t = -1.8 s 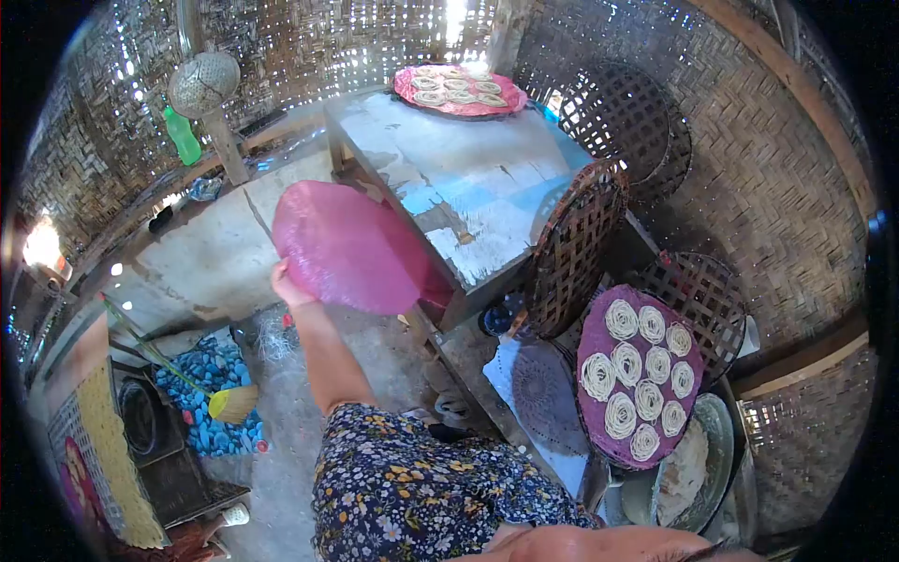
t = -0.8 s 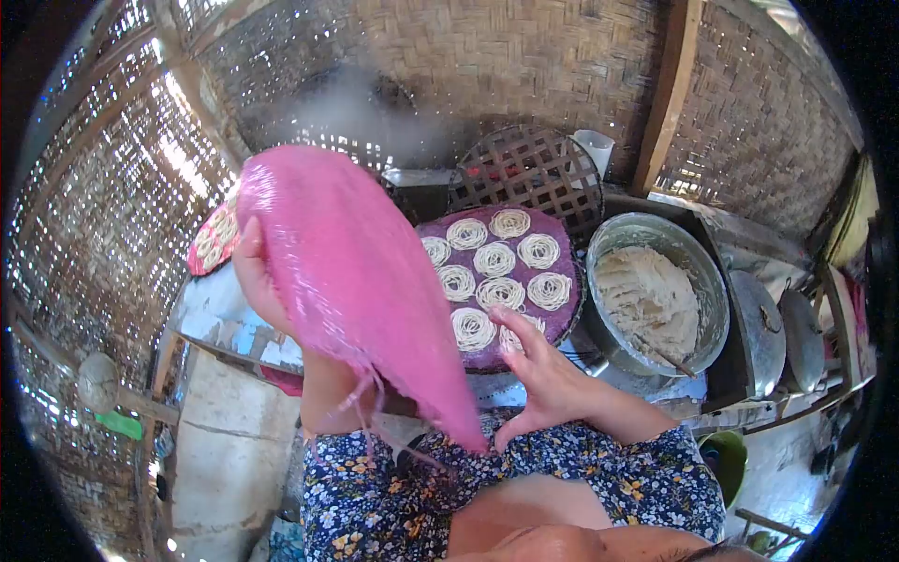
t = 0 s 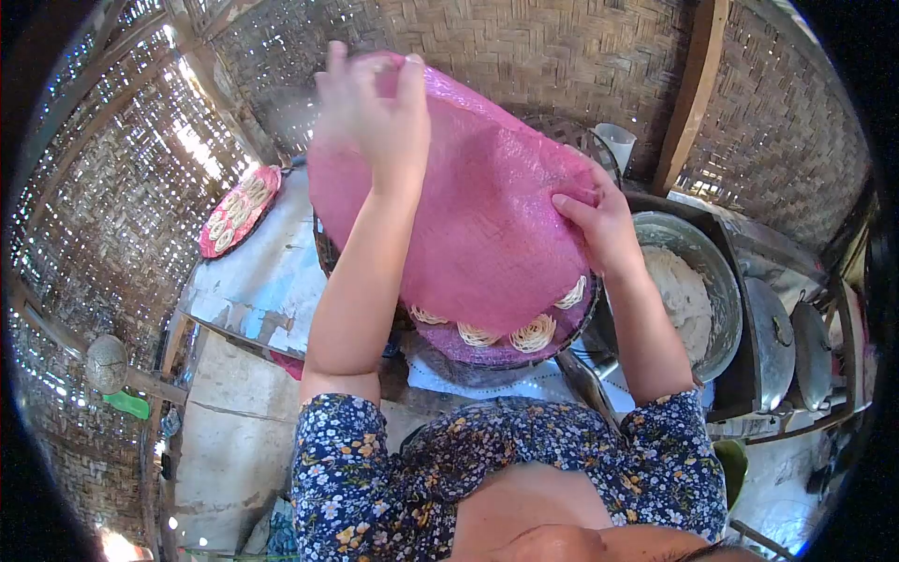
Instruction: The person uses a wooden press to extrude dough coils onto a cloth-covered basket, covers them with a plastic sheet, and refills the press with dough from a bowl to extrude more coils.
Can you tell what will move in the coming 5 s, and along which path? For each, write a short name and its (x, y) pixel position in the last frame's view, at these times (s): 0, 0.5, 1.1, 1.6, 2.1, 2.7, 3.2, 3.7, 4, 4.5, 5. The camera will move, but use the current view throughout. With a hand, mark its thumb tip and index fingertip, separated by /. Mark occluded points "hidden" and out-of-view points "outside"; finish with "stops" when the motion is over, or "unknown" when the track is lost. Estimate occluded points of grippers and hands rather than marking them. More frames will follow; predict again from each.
pink plastic sheet: (464, 204) (507, 260) (501, 272) (504, 273) (503, 273) (501, 274) (504, 275) (507, 272) (507, 273) (518, 270) (518, 270)
wooden press half with metal barrel: (580, 385) (580, 385) (580, 385) (580, 385) (580, 385) (580, 385) (580, 385) (583, 385) (584, 385) (619, 402) (685, 278)
wooden press plunger: (590, 382) (590, 382) (590, 382) (590, 382) (590, 382) (590, 382) (590, 382) (592, 381) (594, 382) (629, 397) (708, 279)
left hand: (413, 66)/(390, 62) (464, 167)/(449, 157) (413, 255)/(393, 242) (416, 259)/(393, 243) (417, 259)/(394, 246) (417, 263)/(393, 244) (413, 256)/(392, 237) (418, 253)/(399, 235) (413, 255)/(395, 236) (436, 227)/(417, 203) (670, 296)/(670, 272)
right hand: (554, 201)/(565, 153) (575, 237)/(585, 208) (591, 256)/(602, 223) (592, 256)/(603, 225) (644, 341)/(653, 322) (628, 409)/(635, 394) (621, 422)/(631, 404) (594, 426)/(615, 399) (599, 426)/(614, 398) (644, 445)/(648, 419) (659, 378)/(650, 359)

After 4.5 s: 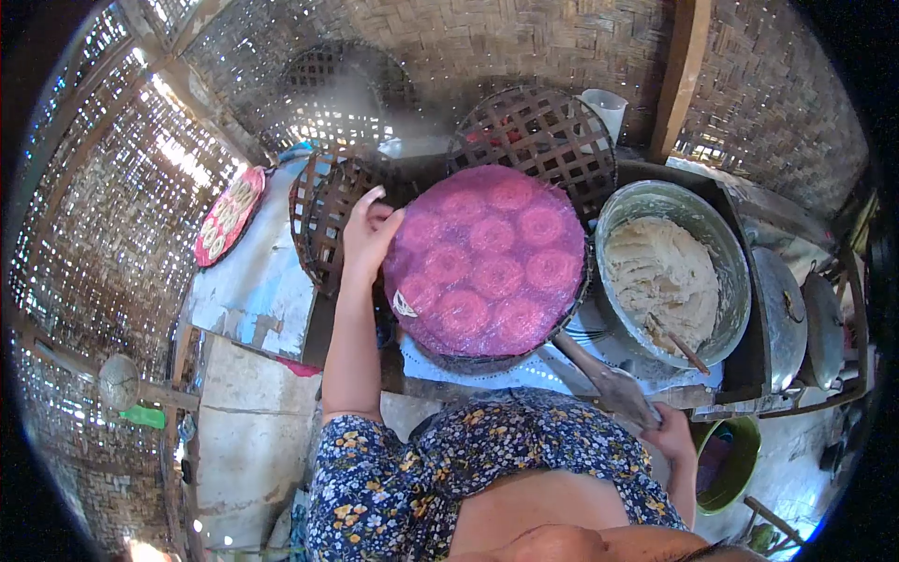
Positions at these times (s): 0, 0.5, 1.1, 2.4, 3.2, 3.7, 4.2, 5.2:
wooden press half with metal barrel: (612, 393) (671, 272) (700, 292) (512, 208) (468, 270) (471, 282) (623, 229) (636, 238)
wooden press plunger: (624, 388) (699, 272) (734, 279) (682, 223) (596, 303) (587, 310) (630, 294) (625, 304)
wooden dough spatula: (680, 344) (680, 344) (680, 344) hidden (706, 274) (683, 299) (737, 262) (769, 234)
left hand: (405, 219)/(385, 195) (658, 288)/(658, 259) (648, 284)/(640, 277) (615, 237)/(610, 188) (547, 299)/(518, 233) (548, 305)/(530, 249) (632, 248)/(621, 217) (639, 245)/(630, 220)
right hand: (644, 435)/(649, 407) (647, 379)/(640, 354) (792, 304)/(856, 243) (719, 293)/(725, 269) (717, 287)/(714, 281) (683, 310)/(683, 309) (745, 284)/(730, 284) (781, 248)/(793, 243)

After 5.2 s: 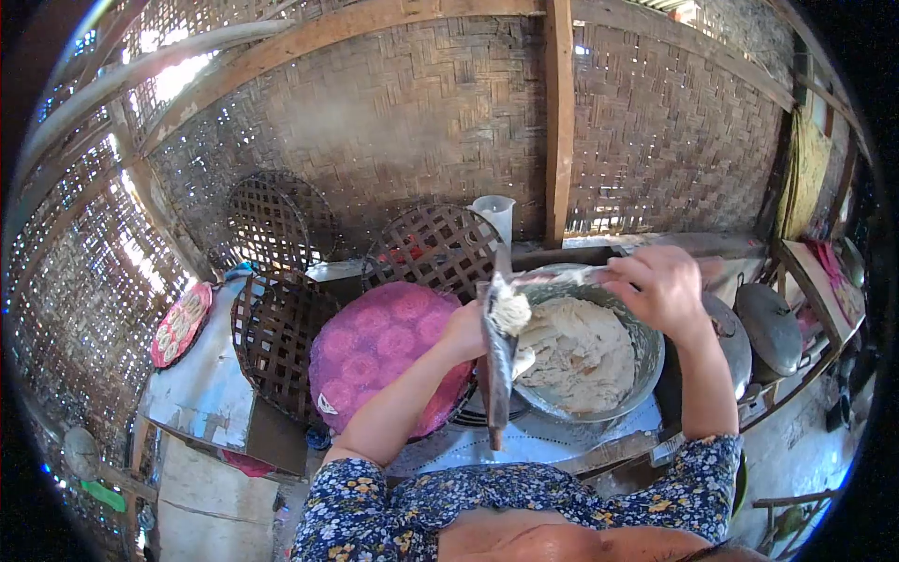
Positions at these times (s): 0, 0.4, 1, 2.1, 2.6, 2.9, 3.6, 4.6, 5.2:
wooden press half with metal barrel: (501, 320) (512, 327) (468, 310) (507, 300) (472, 283) (501, 295) (474, 293) (391, 279) (473, 308)
wooden press plunger: (503, 377) (504, 379) (487, 380) (514, 367) (502, 370) (517, 365) (493, 367) (459, 355) (526, 290)
wooden dough spatula: (576, 278) (596, 303) (558, 317) (528, 284) (526, 330) (547, 291) (542, 317) (526, 350) (562, 340)
left hand: (508, 325)/(501, 306) (523, 337)/(508, 317) (488, 335)/(490, 309) (509, 320)/(498, 296) (480, 295)/(481, 285) (510, 325)/(505, 296) (497, 307)/(499, 292) (393, 301)/(405, 288) (472, 275)/(485, 268)
right hand: (617, 283)/(628, 274) (563, 328)/(568, 321) (580, 331)/(589, 313) (569, 316)/(574, 310) (554, 339)/(562, 330) (565, 310)/(578, 305) (573, 331)/(576, 328) (546, 359)/(547, 353) (577, 363)/(580, 372)

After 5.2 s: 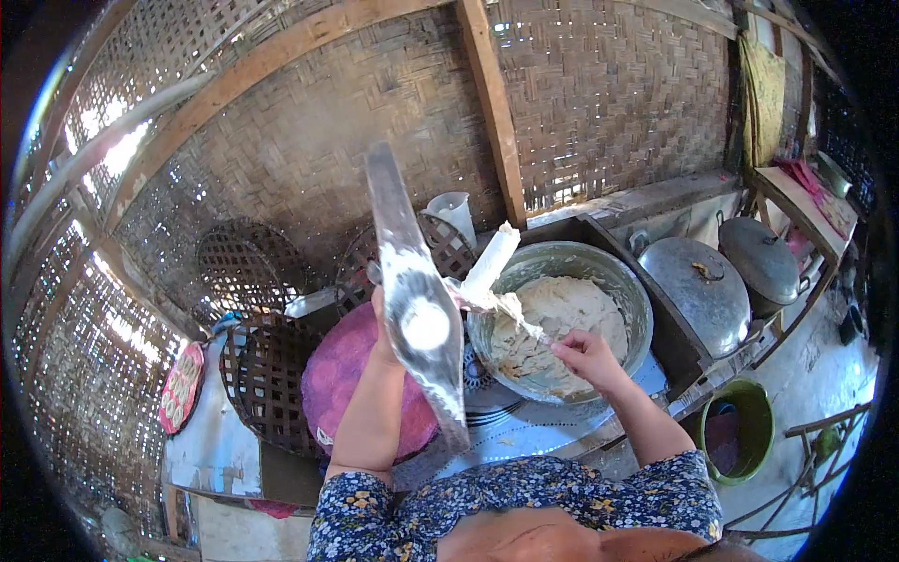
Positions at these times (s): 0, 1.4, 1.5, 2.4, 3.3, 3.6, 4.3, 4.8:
wooden press half with metal barrel: (423, 320) (281, 472) (292, 483) (305, 425) (287, 436) (310, 429) (276, 428) (257, 420)
wooden press plunger: (473, 291) (410, 399) (404, 385) (286, 420) (286, 401) (315, 400) (282, 414) (266, 414)
wooden dough spatula: (531, 329) hidden hidden (483, 390) stops
left hand: (413, 288)/(428, 277) (293, 443)/(272, 389) (316, 486)/(298, 429) (325, 442)/(315, 419) (220, 403)/(210, 326) (249, 377)/(240, 348) (200, 386)/(210, 380) (187, 390)/(192, 391)
right hand: (553, 349)/(559, 356) (460, 373)/(388, 417) (425, 388)/(381, 381) (324, 468)/(271, 420) (356, 417)/(361, 437) (360, 424)/(379, 431) (350, 450)/(372, 433) (349, 461)/(365, 419)

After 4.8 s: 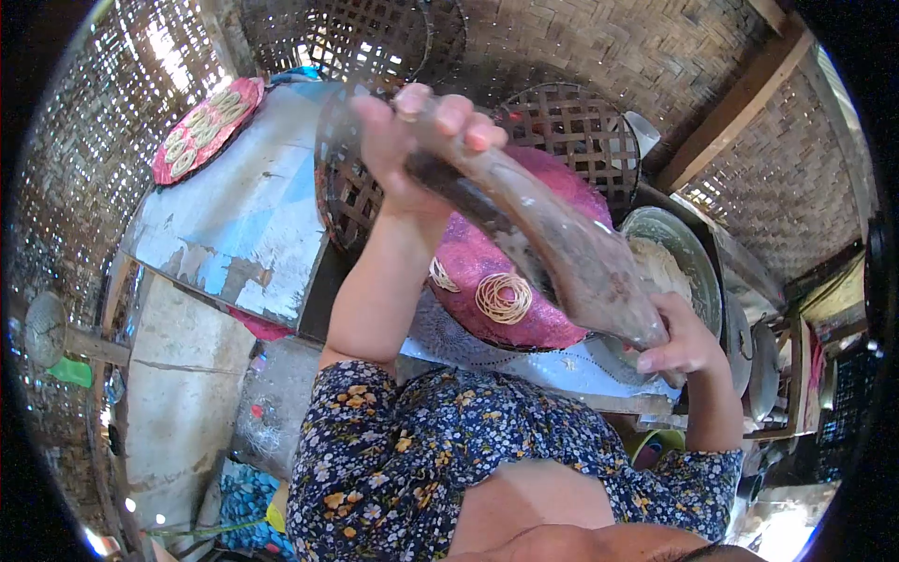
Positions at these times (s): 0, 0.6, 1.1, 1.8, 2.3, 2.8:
wooden press half with metal barrel: (527, 253) (550, 295) (553, 275) (610, 278) (601, 282) (608, 267)
wooden press plunger: (583, 260) (604, 305) (596, 294) (659, 279) (634, 283) (649, 281)
left hand: (353, 110)/(405, 119) (541, 223)/(575, 215) (542, 277)/(542, 271) (501, 75)/(595, 84) (509, 115)/(567, 115) (500, 101)/(570, 97)
right hand: (639, 372)/(617, 313) (649, 410)/(626, 353) (637, 387)/(622, 329) (678, 357)/(631, 345) (663, 351)/(637, 357) (676, 373)/(657, 348)

